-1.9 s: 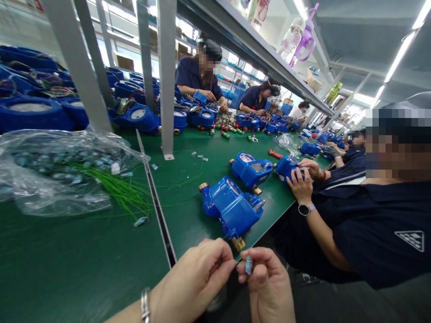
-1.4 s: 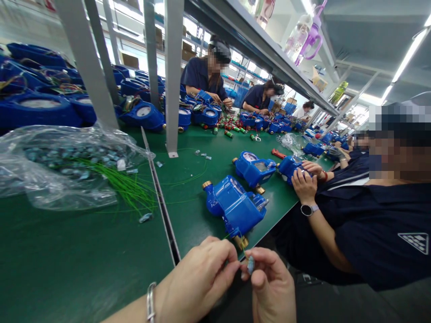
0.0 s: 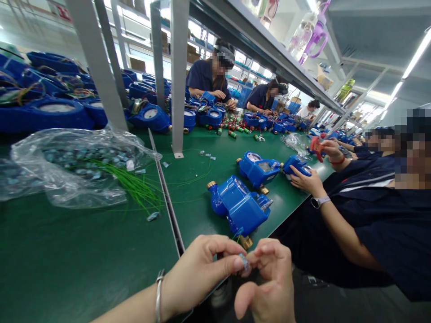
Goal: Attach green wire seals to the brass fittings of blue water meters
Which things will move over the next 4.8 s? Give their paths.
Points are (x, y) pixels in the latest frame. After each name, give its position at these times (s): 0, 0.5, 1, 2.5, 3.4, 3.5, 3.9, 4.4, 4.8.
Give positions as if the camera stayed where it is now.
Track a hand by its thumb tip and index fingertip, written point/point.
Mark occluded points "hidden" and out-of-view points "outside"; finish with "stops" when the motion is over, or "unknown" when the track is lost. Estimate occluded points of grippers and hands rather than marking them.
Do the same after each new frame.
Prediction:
blue water meter: (239, 206) (239, 206) (239, 206) (239, 206) (239, 205) (234, 203) (216, 206) stops
green wire seal with gray tag: (244, 262) (244, 262) (243, 260) (242, 253) (235, 247) (236, 246) (234, 254) (238, 249) (241, 245)
left hand: (247, 262)/(248, 266) (248, 259)/(250, 275) (246, 255)/(245, 279) (244, 252)/(246, 255) (239, 254)/(230, 272) (241, 254)/(232, 273) (240, 239)/(232, 261) (244, 237)/(238, 261) (244, 235)/(242, 253)
right hand: (238, 305)/(262, 254) (249, 263)/(242, 270) (247, 261)/(233, 279) (247, 255)/(238, 272) (254, 231)/(268, 216) (248, 222)/(263, 202) (242, 256)/(242, 237) (241, 259)/(235, 261) (243, 253)/(238, 250)

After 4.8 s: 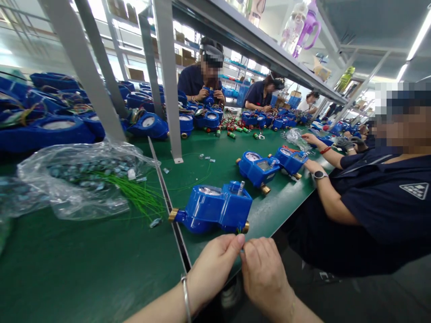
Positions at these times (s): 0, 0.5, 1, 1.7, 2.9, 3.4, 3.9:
blue water meter: (216, 209) (216, 209) (216, 209) (216, 209) (218, 220) outside hidden
green wire seal with gray tag: (242, 248) (241, 244) (240, 239) (241, 236) (221, 268) hidden hidden
left hand: (243, 237)/(244, 255) (244, 232)/(241, 252) (244, 226)/(240, 249) (241, 225)/(239, 246) (211, 240)/(218, 256) unknown
right hand: (244, 255)/(239, 253) (244, 250)/(238, 254) (243, 246)/(240, 249) (241, 236)/(242, 245) (228, 252)/(253, 203) unknown

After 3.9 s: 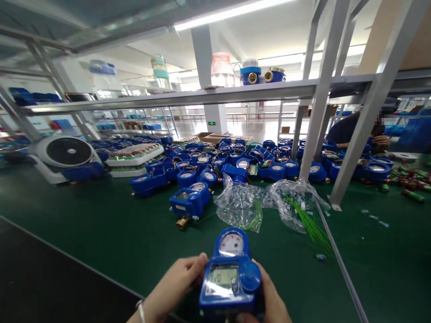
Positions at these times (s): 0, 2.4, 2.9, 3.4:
left hand: (202, 250)/(205, 256) (291, 194)/(277, 187) unknown
right hand: (241, 308)/(251, 260) outside outside outside

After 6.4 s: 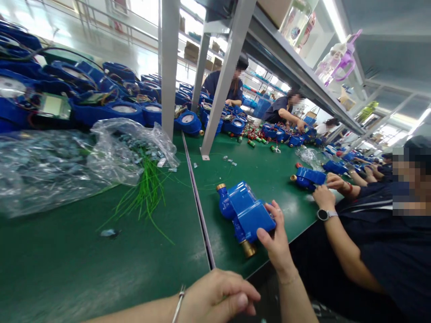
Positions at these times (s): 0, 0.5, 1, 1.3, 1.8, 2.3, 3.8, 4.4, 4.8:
green wire seal with gray tag: hidden hidden (260, 315) (270, 291) (284, 259) (288, 263) (269, 264) (266, 268) (264, 269)
right hand: (261, 230)/(271, 207) (229, 315)/(221, 308) (290, 270)/(280, 273) (291, 233)/(287, 231) (286, 233)/(281, 232) (286, 235)/(281, 235) (276, 276)/(276, 252) (271, 288)/(272, 260) (269, 290)/(272, 262)

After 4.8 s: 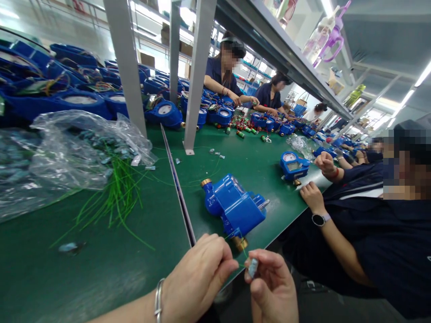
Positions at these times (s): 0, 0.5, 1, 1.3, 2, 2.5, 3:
green wire seal with gray tag: (253, 266) (251, 270) (245, 270) (246, 269) (241, 268) (242, 270) (238, 266)
left hand: (233, 262)/(228, 271) (234, 266)/(231, 277) (234, 264)/(232, 277) (243, 267)/(253, 263) (244, 265)/(239, 289) (244, 262)/(240, 291) (240, 259)/(236, 287)
right hand: (255, 293)/(260, 260) (246, 298)/(260, 263) (239, 288)/(255, 257) (241, 290)/(272, 251) (244, 269)/(233, 287) (244, 268)/(231, 300) (246, 266)/(224, 286)

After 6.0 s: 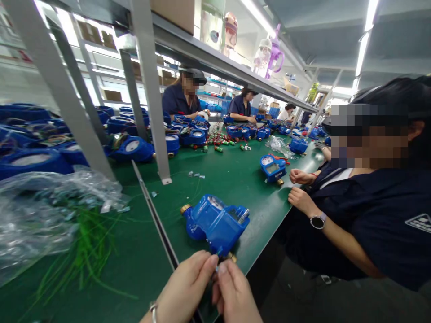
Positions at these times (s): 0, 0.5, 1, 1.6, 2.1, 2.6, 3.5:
blue water meter: (215, 224) (215, 224) (215, 224) (215, 224) (217, 234) (204, 247) (191, 260)
green wire seal with gray tag: (217, 268) (218, 266) (218, 263) (219, 257) (196, 264) (169, 273) (155, 297)
left hand: (218, 256)/(217, 276) (220, 250)/(218, 271) (223, 247)/(217, 269) (219, 239)/(213, 270) (212, 256)/(207, 245) (159, 235)/(163, 226) outside
right hand: (223, 269)/(215, 282) (223, 270)/(217, 274) (223, 264)/(215, 281) (229, 264)/(226, 279) (240, 240)/(248, 216) (207, 276)/(232, 239) (208, 321)/(210, 287)

